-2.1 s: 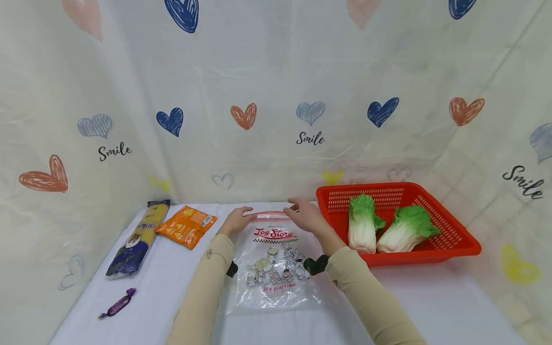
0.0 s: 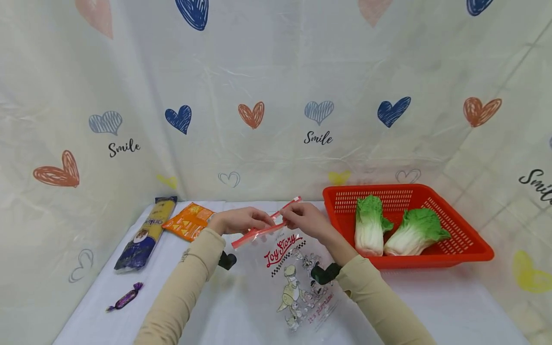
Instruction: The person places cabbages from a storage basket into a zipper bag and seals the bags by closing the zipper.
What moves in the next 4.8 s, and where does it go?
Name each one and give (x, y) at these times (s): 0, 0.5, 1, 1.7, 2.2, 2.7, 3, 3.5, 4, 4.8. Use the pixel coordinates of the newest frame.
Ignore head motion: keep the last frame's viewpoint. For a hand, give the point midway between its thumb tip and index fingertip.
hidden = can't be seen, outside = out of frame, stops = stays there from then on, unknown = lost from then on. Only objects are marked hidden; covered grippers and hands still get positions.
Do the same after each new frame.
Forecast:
clear Toy Story zipper bag: (293, 276) (274, 228) (285, 225) (288, 215) (290, 209) (291, 211) stops
green and white napa cabbage: (370, 226) (370, 226) (370, 226) (370, 226) (370, 226) (370, 226) (370, 226) (370, 226) (360, 224) (358, 223)
left hand: (278, 229) (267, 178) (279, 204) (280, 202) (284, 194) (288, 199) (288, 201) stops
right hand: (289, 218) (288, 196) (306, 235) (306, 219) (316, 217) (321, 209) (367, 190) unknown

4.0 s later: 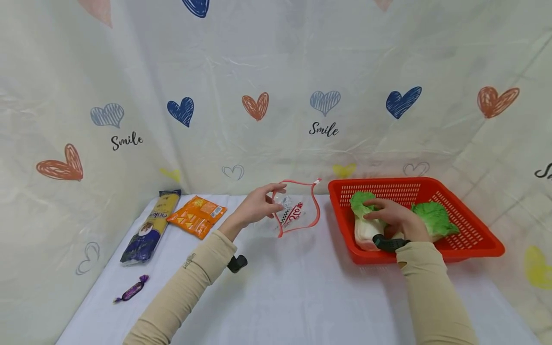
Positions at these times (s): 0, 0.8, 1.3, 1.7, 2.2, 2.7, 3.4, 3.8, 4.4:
green and white napa cabbage: (367, 220) (366, 219) (369, 220) (368, 220) (371, 200) (356, 179) (321, 204) (317, 220) (317, 218)
right hand: (372, 212) (373, 213) (373, 220) (370, 219) (373, 199) (369, 181) (342, 209) (325, 231) (316, 224)

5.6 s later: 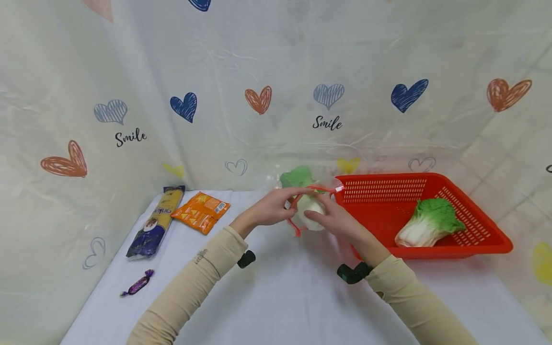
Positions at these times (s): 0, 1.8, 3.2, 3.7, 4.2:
green and white napa cabbage: (304, 197) (302, 182) (300, 215) (296, 207) (297, 218)
left hand: (311, 199) (323, 197) (270, 169) unknown
right hand: (313, 202) (303, 200) (344, 162) (351, 156) (358, 156)

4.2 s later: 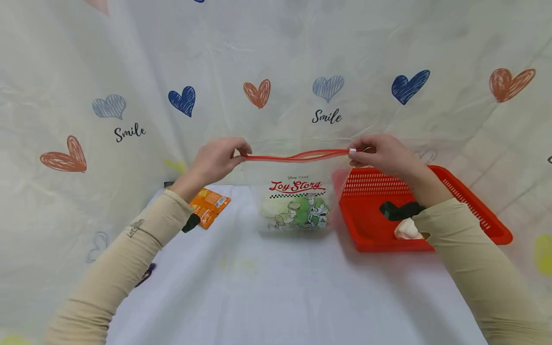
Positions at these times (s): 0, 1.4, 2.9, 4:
clear Toy Story zipper bag: (297, 195) (292, 209) stops
green and white napa cabbage: (297, 212) (293, 224) (292, 227) (284, 195)
left hand: (255, 154) (267, 177) (290, 171) (293, 183)
right hand: (358, 149) (349, 167) (322, 198) (321, 230)

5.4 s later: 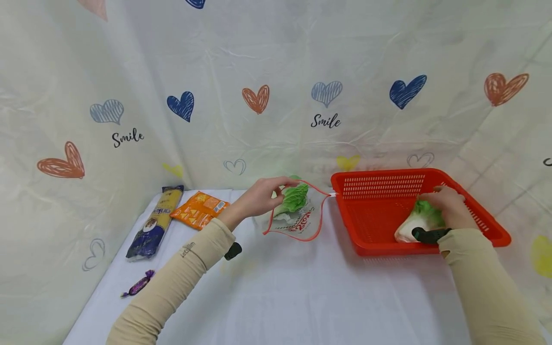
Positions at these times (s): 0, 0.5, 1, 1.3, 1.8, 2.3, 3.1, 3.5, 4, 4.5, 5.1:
clear Toy Story zipper bag: (296, 212) (295, 212) (295, 212) (296, 213) (296, 213) (295, 212) (292, 210) (288, 204) (285, 204) (282, 212) (281, 203)
green and white napa cabbage: (289, 201) (289, 201) (289, 201) (289, 201) (289, 201) (289, 201) (286, 201) (284, 199) (282, 199) (269, 207) (272, 211)
green and white napa cabbage: (421, 220) (415, 218) (408, 214) (395, 213) (400, 213) (402, 213) (388, 179) (365, 160) (324, 159) (293, 166) (286, 178)
left hand: (298, 190) (296, 191) (298, 192) (299, 193) (299, 193) (297, 192) (293, 185) (290, 179) (290, 175) (286, 174) (280, 170)

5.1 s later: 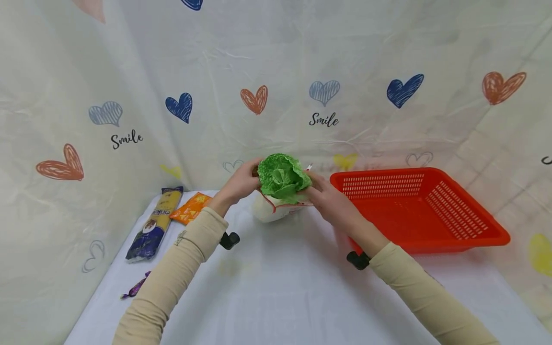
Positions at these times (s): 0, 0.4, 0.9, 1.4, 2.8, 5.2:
clear Toy Story zipper bag: (279, 203) (281, 205) (284, 201) (284, 198) (285, 202) (294, 221)
green and white napa cabbage: (270, 211) (273, 213) (277, 214) (275, 210) (271, 212) (294, 248)
green and white napa cabbage: (283, 178) (282, 185) (284, 191) (285, 185) (286, 200) (289, 205)
left hand: (278, 171) (277, 169) (281, 172) (275, 167) (274, 165) (255, 184)
right hand: (310, 197) (309, 200) (310, 205) (306, 207) (328, 188) (343, 178)

